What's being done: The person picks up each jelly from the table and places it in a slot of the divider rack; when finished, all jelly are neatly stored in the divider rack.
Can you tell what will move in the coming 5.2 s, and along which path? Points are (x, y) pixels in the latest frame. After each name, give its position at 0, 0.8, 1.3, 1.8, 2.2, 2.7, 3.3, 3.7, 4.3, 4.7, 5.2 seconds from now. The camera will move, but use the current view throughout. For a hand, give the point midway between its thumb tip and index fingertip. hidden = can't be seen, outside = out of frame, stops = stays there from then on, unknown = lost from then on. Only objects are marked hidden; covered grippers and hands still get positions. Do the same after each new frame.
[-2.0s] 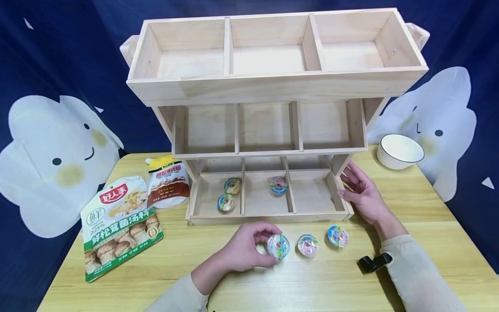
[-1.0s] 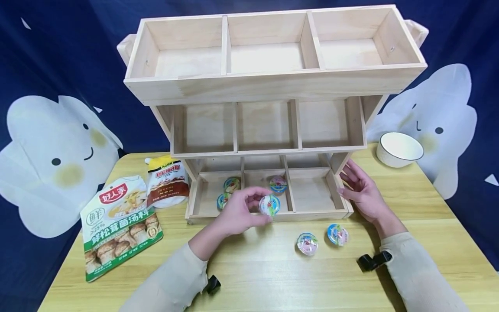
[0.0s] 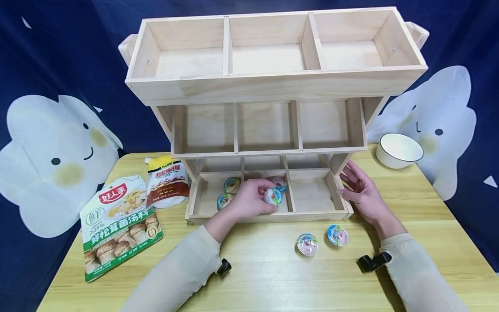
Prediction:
left hand: (275, 200) (279, 201) (279, 203) (280, 203) (279, 202) (277, 195) (289, 210) (304, 237) (308, 248) stops

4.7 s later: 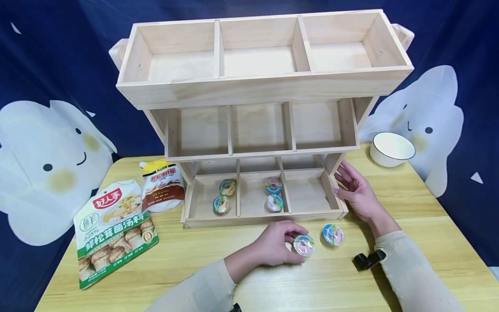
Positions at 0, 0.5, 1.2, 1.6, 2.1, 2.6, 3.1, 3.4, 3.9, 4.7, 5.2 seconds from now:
small jelly cup with pink lid: (303, 245) (304, 245) (305, 245) (307, 236) (309, 219) (313, 200) (315, 186) (316, 181) stops
left hand: (305, 250) (305, 249) (306, 249) (309, 239) (311, 221) (314, 203) (318, 189) (319, 182) stops

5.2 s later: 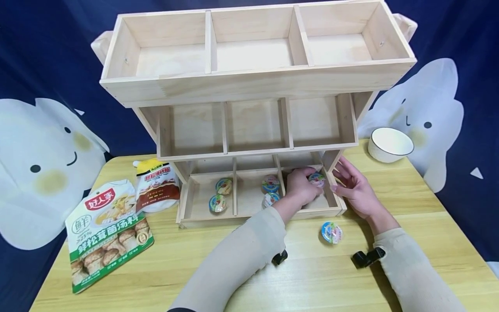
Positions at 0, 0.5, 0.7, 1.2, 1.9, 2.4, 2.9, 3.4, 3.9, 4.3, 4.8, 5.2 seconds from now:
small jelly cup with blue-pink lid: (331, 233) (331, 233) (331, 233) (331, 233) (331, 233) (331, 233) (332, 233) (332, 233) (334, 236) (333, 237) (329, 231) (324, 217)
left hand: (319, 181) (318, 181) (318, 180) (320, 174) (338, 210) (338, 227) (337, 234) (337, 234) (337, 239) (337, 242) (332, 234) (327, 220)

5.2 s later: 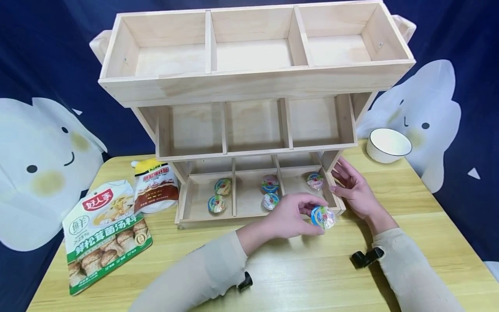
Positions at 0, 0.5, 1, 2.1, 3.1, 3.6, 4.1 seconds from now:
small jelly cup with blue-pink lid: (323, 218) (317, 200) (313, 192) (317, 197) stops
left hand: (326, 220) (319, 202) (317, 196) (320, 199) (316, 201) stops

